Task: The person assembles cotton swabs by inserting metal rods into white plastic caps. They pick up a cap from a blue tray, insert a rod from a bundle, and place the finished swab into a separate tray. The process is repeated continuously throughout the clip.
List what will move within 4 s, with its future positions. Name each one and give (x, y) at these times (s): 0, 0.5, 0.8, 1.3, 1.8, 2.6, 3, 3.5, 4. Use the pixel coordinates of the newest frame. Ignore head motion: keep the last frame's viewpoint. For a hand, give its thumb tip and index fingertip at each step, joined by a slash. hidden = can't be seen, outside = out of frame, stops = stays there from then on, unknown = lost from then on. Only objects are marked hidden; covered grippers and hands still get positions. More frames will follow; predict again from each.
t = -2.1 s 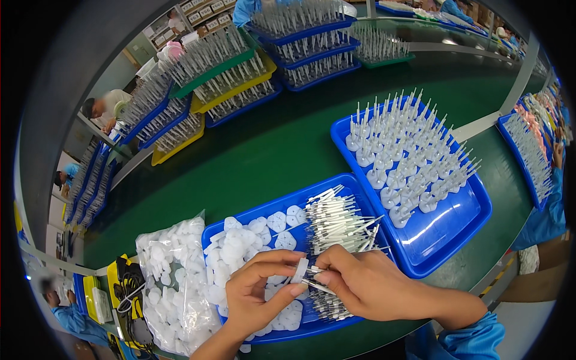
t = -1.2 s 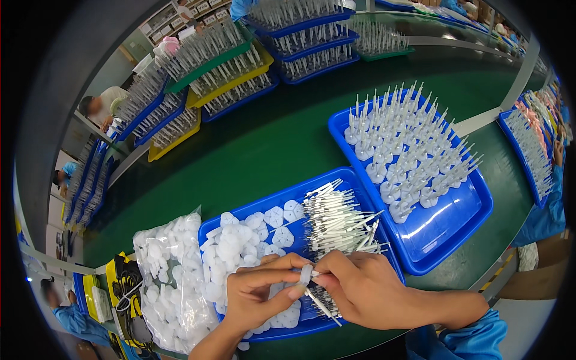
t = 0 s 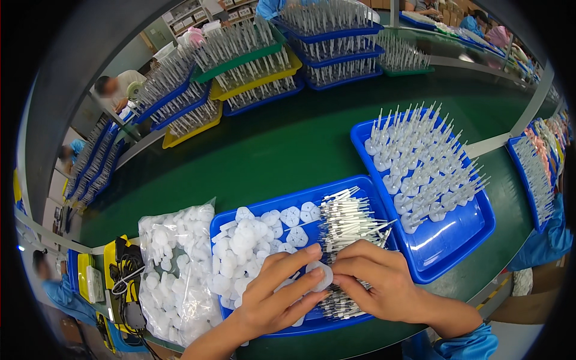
white plastic cap with rods: (319, 275) (320, 269) (443, 238) (427, 227) stops
white plastic cap: hidden hidden hidden hidden (273, 229) (296, 240) (312, 258) (313, 263) (318, 270)
bundle of white metal-tipped rods: hidden hidden hidden hidden hidden (351, 238) (346, 265) (350, 271) (346, 277)
left hand: (322, 293)/(324, 272) (302, 276)/(313, 272) (277, 260)/(269, 241) (259, 248)/(259, 225) (260, 235)/(265, 212) (285, 246)/(292, 237) (304, 269)/(309, 253) (304, 272)/(308, 257) (315, 289)/(316, 269)
right hand: (336, 278)/(333, 269) (338, 292)/(338, 276) (452, 247)/(453, 239) (444, 234)/(449, 229) (352, 203)/(345, 196) (357, 252)/(351, 249) (335, 279)/(332, 274) (343, 280)/(340, 265) (337, 283)/(341, 269)

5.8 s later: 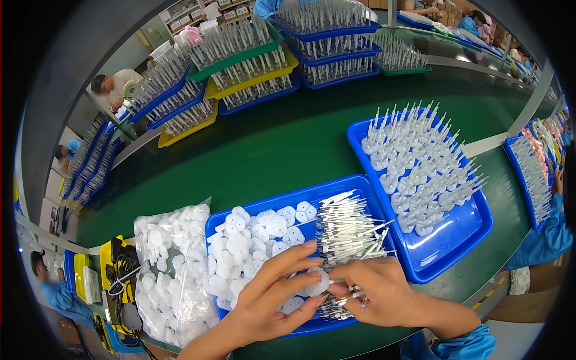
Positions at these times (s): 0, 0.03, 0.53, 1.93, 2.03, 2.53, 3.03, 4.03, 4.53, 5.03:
white plastic cap: (316, 282) (316, 282) (323, 286) (308, 268) (308, 267) (313, 269) (315, 278) (315, 275) (317, 285) (321, 282)
bundle of white metal-tipped rods: (353, 292) (353, 292) (356, 294) (353, 277) (352, 274) (348, 284) (354, 287) (356, 287) (357, 294) (352, 293)
left hand: (320, 298)/(320, 277) (320, 299)/(320, 278) (322, 297)/(329, 292) (295, 278)/(302, 263) (298, 279)/(302, 262) (311, 287)/(309, 269) (309, 295)/(315, 278) (319, 293)/(317, 267) (321, 299)/(318, 290) (318, 293)/(320, 273)
right hand: (334, 291)/(334, 276) (334, 291)/(334, 277) (336, 293)/(335, 280) (340, 282)/(334, 267) (340, 279)/(334, 264) (336, 287)/(334, 270) (338, 286)/(339, 277) (334, 281)/(333, 270) (330, 286)/(328, 276) (333, 288)/(325, 272)

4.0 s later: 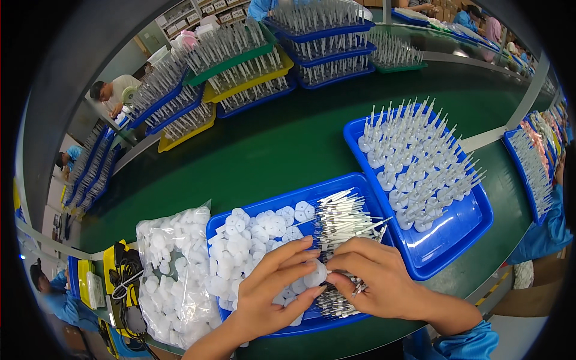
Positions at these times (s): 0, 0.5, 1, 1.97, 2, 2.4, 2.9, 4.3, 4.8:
white plastic cap: (314, 274) (316, 283) (320, 280) (309, 267) (309, 267) (308, 265) (307, 264) (321, 272) (314, 278)
bundle of white metal-tipped rods: (356, 284) (357, 292) (351, 290) (355, 283) (356, 283) (352, 272) (351, 275) (342, 288) (356, 289)
left hand: (319, 292)/(316, 266) (321, 297)/(317, 288) (318, 291)/(319, 271) (292, 266)/(300, 265) (291, 266)/(300, 265) (301, 278)/(300, 261) (297, 276)/(297, 262) (314, 291)/(317, 275) (321, 294)/(313, 269)
right hand: (333, 279)/(332, 268) (330, 284)/(327, 275) (332, 286)/(324, 270) (339, 275)/(325, 260) (339, 275)/(325, 260) (335, 276)/(340, 269) (333, 277)/(339, 268) (345, 286)/(334, 268) (338, 283)/(333, 268)

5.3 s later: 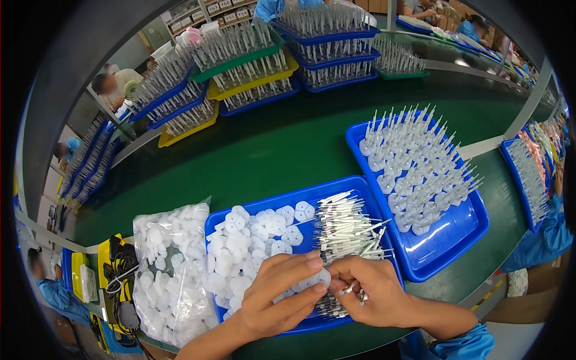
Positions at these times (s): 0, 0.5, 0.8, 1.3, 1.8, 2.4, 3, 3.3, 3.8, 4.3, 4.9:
white plastic cap: (318, 279) (319, 278) (306, 261) (479, 204) (467, 205) stops
white plastic cap: hidden hidden hidden hidden hidden (284, 255) (310, 262) (311, 263) (311, 268) (313, 275) (318, 271)
bundle of white metal-tipped rods: (356, 292) (359, 290) (358, 289) (499, 229) (482, 218) (363, 253) (341, 268) (337, 271) (337, 272) (336, 273) (333, 275)
left hand: (316, 294)/(323, 284) (320, 292)/(322, 269) (289, 255)/(302, 237) (259, 249)/(251, 226) (244, 263)/(246, 242) (282, 260)/(284, 249) (301, 272)/(303, 255) (306, 279)/(307, 259) (311, 286)/(308, 264) (306, 289)/(310, 272) (313, 289)/(315, 271)
right hand: (332, 287)/(330, 274) (335, 286)/(330, 273) (332, 287)/(327, 265) (482, 219)/(484, 215) (481, 212)/(484, 210) (363, 261)/(356, 248) (339, 274)/(335, 260) (336, 279)/(336, 266) (332, 278)/(336, 270) (332, 280)/(333, 278) (336, 279)/(334, 269)

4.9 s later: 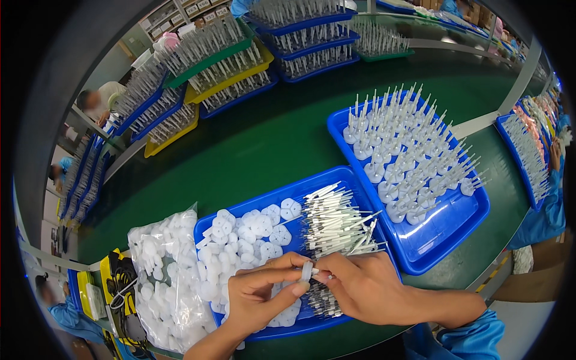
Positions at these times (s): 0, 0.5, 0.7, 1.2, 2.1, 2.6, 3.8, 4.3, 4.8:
white plastic cap: (307, 272) (304, 276) (302, 275) (304, 283) (299, 266) (300, 268) (305, 274) stops
bundle of white metal-tipped rods: (324, 274) (345, 286) (346, 287) (349, 291) (336, 274) (323, 269) hidden hidden hidden
left hand: (304, 291)/(304, 272) (311, 296)/(302, 268) (308, 297)/(300, 277) (315, 300)/(305, 275) (285, 273)/(294, 264) (297, 285)/(293, 267) (307, 293)/(302, 272) (310, 291)/(309, 279) (311, 293)/(307, 269)
right hand: (328, 279)/(324, 269) (324, 281)/(320, 271) (321, 283)/(319, 273) (323, 285)/(318, 279) (331, 275)/(324, 265) (327, 277)/(330, 269) (322, 278)/(323, 267) (320, 284)/(318, 273) (322, 285)/(319, 273)

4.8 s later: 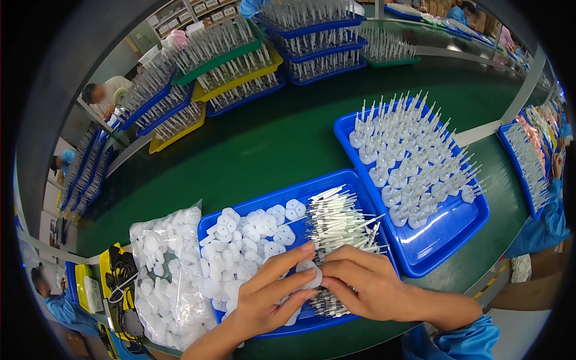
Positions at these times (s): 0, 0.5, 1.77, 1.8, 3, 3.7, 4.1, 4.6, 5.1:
white plastic cap: (309, 274) (284, 249) (298, 262) (298, 262) (305, 276) (306, 274) (308, 277) (306, 277) (392, 253)
left hand: (314, 292)/(311, 268) (276, 250)/(276, 227) (290, 276)/(287, 264) (292, 278)/(288, 264) (300, 291)/(305, 275) (311, 289)/(304, 266) (312, 289)/(314, 278) (311, 294)/(308, 269) (279, 278)/(276, 259)
right hand: (324, 284)/(323, 273) (337, 227)/(329, 221) (329, 271)/(325, 259) (329, 270)/(327, 260) (324, 281)/(335, 275) (326, 277)/(324, 267) (326, 281)/(320, 269) (328, 285)/(320, 273) (407, 267)/(411, 255)

